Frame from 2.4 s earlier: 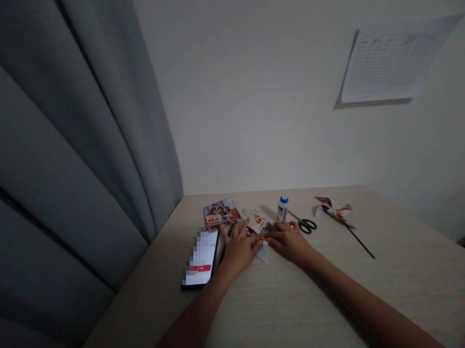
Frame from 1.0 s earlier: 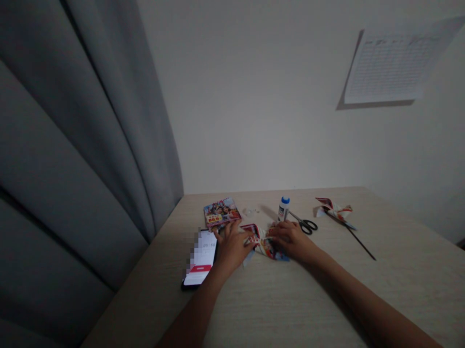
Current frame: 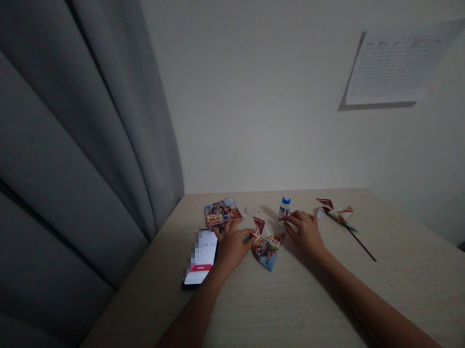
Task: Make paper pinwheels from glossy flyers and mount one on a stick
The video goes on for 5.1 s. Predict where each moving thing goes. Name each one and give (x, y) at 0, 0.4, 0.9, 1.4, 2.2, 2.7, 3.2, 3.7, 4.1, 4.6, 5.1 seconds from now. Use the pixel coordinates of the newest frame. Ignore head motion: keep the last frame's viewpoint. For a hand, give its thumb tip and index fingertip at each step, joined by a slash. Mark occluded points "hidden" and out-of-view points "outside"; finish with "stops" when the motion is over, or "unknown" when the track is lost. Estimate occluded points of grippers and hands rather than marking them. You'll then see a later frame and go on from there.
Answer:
glue bottle with blue top: (284, 211) (284, 211) (286, 211) (282, 220) (269, 221) (286, 216) (284, 217) (287, 213) stops
right hand: (287, 224)/(281, 220) (286, 223)/(278, 213) (295, 218)/(282, 208) (280, 225)/(278, 217) (266, 231)/(272, 233) (284, 217)/(280, 220) (288, 223)/(282, 207) (287, 219)/(283, 209) (288, 220)/(279, 213) (284, 224)/(275, 215) (279, 261)/(270, 250)

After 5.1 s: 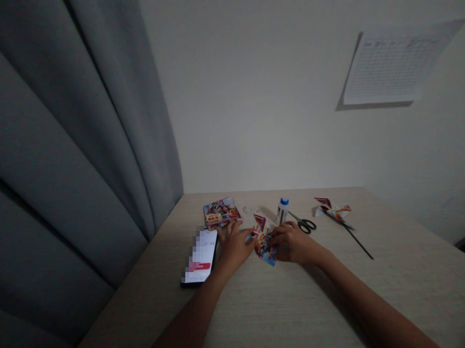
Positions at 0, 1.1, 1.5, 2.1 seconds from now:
right hand: (277, 259)/(269, 249) (273, 240)/(273, 245) (271, 237)/(266, 232) (270, 237)/(269, 240)

